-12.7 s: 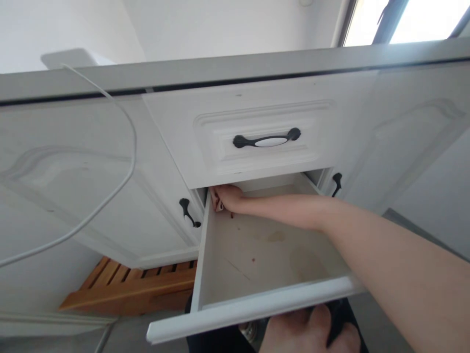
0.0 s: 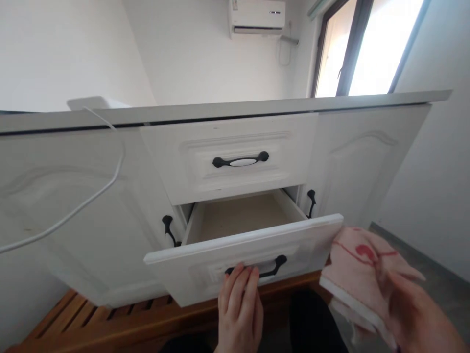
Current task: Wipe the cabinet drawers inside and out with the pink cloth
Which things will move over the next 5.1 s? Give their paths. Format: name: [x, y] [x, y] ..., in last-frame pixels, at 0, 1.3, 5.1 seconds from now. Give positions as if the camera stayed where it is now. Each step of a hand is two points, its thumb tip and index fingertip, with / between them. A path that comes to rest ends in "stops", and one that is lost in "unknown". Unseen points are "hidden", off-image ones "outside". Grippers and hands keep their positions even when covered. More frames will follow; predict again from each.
pink cloth: [363, 279] [201, 222] [203, 232]
white drawer with black handle: [250, 250] [246, 220] [240, 218]
left hand: [248, 293]/[256, 274] [252, 239]/[243, 222] unknown
right hand: [372, 258]/[355, 254] [185, 240]/[169, 235] [193, 250]/[180, 246]

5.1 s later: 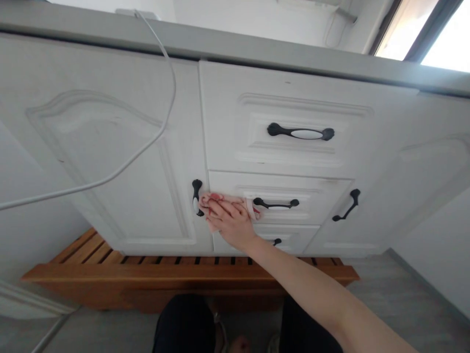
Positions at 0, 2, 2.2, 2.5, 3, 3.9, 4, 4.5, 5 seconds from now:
pink cloth: [228, 206] [274, 225] [308, 226] [329, 215] [321, 214] [305, 316] [311, 319] [342, 352] [361, 349]
white drawer with black handle: [268, 240] [268, 240] [268, 240] [268, 240] [268, 240] [269, 241] [271, 244] [283, 278] [282, 304]
right hand: [216, 220]/[204, 214] [262, 237]/[261, 236] [298, 235]/[297, 233] [324, 218]/[321, 217] [313, 221]/[310, 214] [307, 324]/[299, 318] [312, 329]/[304, 321] outside/[330, 339] [357, 348]/[347, 332]

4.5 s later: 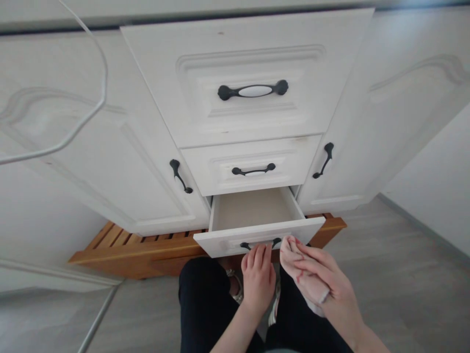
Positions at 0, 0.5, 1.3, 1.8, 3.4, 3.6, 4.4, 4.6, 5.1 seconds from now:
pink cloth: [303, 271] [314, 265] [230, 207] [221, 209] hidden [273, 198] [241, 232] [229, 246] [235, 234]
white drawer with black handle: [257, 227] [254, 244] [257, 245] [256, 249] [255, 242] [259, 243] [256, 250] [257, 250] [262, 248]
left hand: [269, 263]/[271, 246] [279, 300]/[279, 275] [274, 292]/[279, 278] [275, 297]/[282, 292] [273, 289]/[281, 286] [275, 289]/[282, 288] [277, 293]/[282, 289] stops
right hand: [300, 272]/[293, 263] [312, 265]/[304, 256] [223, 200]/[225, 203] [217, 206]/[210, 201] unknown

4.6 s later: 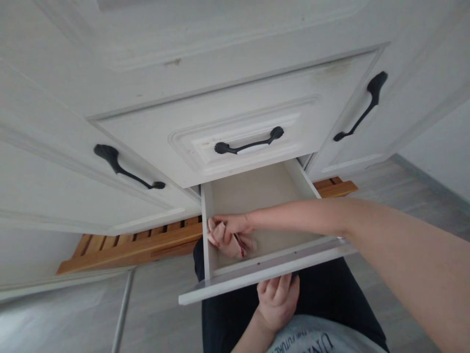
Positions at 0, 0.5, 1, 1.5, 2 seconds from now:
pink cloth: [230, 241] [236, 229] [227, 200] [248, 246] [250, 186]
right hand: [225, 246]/[213, 232] [233, 223]/[221, 225] [224, 208]/[215, 209] [249, 245]/[234, 249] [247, 197]/[233, 188]

